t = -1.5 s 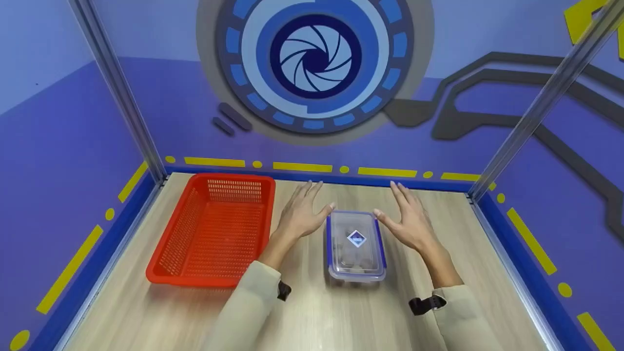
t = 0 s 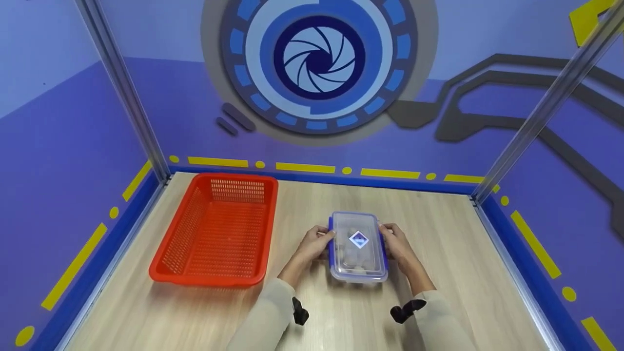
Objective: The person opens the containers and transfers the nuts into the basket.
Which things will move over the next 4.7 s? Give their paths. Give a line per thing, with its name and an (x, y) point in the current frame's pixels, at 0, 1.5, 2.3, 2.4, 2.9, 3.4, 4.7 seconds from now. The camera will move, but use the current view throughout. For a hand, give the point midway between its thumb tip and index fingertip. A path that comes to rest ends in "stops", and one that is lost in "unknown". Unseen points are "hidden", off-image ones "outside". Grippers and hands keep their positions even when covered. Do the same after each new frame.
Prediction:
right hand: (382, 230) (377, 233) (381, 234) (381, 235) (381, 235) (387, 237) (371, 238)

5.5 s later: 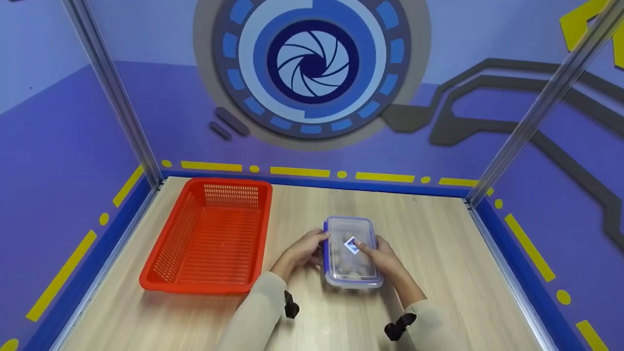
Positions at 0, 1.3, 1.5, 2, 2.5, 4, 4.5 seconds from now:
right hand: (367, 242) (367, 242) (367, 242) (366, 242) (367, 242) (375, 240) (378, 251)

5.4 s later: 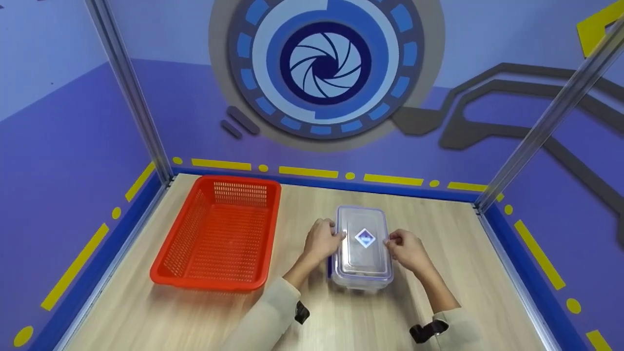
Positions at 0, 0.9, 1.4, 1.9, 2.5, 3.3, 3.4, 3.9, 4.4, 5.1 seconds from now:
clear plastic lid with blue rim: (365, 242) (384, 227) (399, 225) (414, 216) (425, 222) (420, 243) (422, 246) (427, 254) (435, 260) (431, 267)
left hand: (343, 233) (359, 216) (376, 214) (388, 209) (393, 217) (397, 248) (398, 250) (406, 262) (417, 269) (411, 275)
right hand: (390, 245) (410, 226) (426, 224) (449, 216) (452, 222) (445, 249) (446, 251) (452, 258) (460, 263) (457, 271)

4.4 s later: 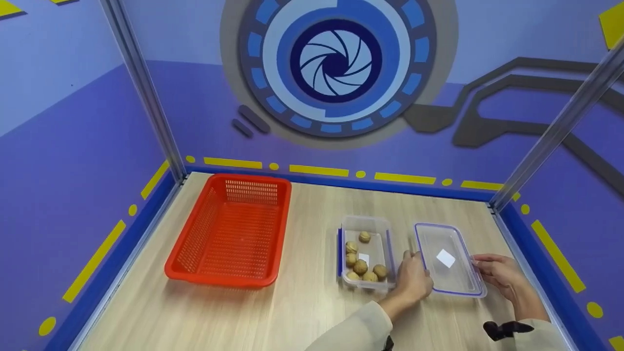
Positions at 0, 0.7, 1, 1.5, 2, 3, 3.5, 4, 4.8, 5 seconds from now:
left hand: (428, 269) (422, 274) (421, 274) (421, 275) (422, 276) (423, 275) (431, 274) (431, 262) (359, 225) (348, 223)
right hand: (474, 264) (470, 272) (470, 273) (470, 273) (470, 274) (470, 274) (472, 273) (468, 257) (400, 237) (385, 236)

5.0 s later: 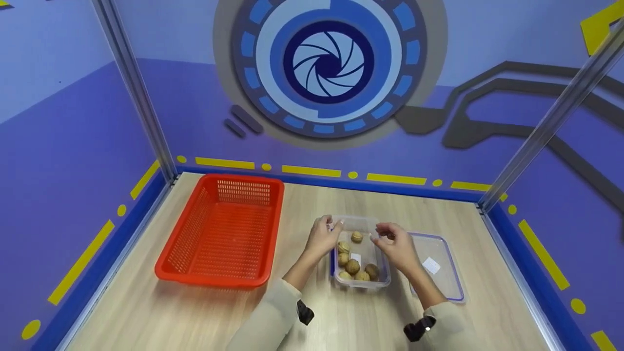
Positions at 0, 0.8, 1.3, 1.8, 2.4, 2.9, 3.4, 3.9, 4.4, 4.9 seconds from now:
round brown walnut: (357, 237) hidden hidden hidden hidden hidden (352, 232) (346, 226) (349, 227) (355, 232)
right hand: (377, 235) (357, 234) (357, 237) (357, 242) (357, 242) (357, 242) (354, 235) (349, 229) (352, 230) (357, 235)

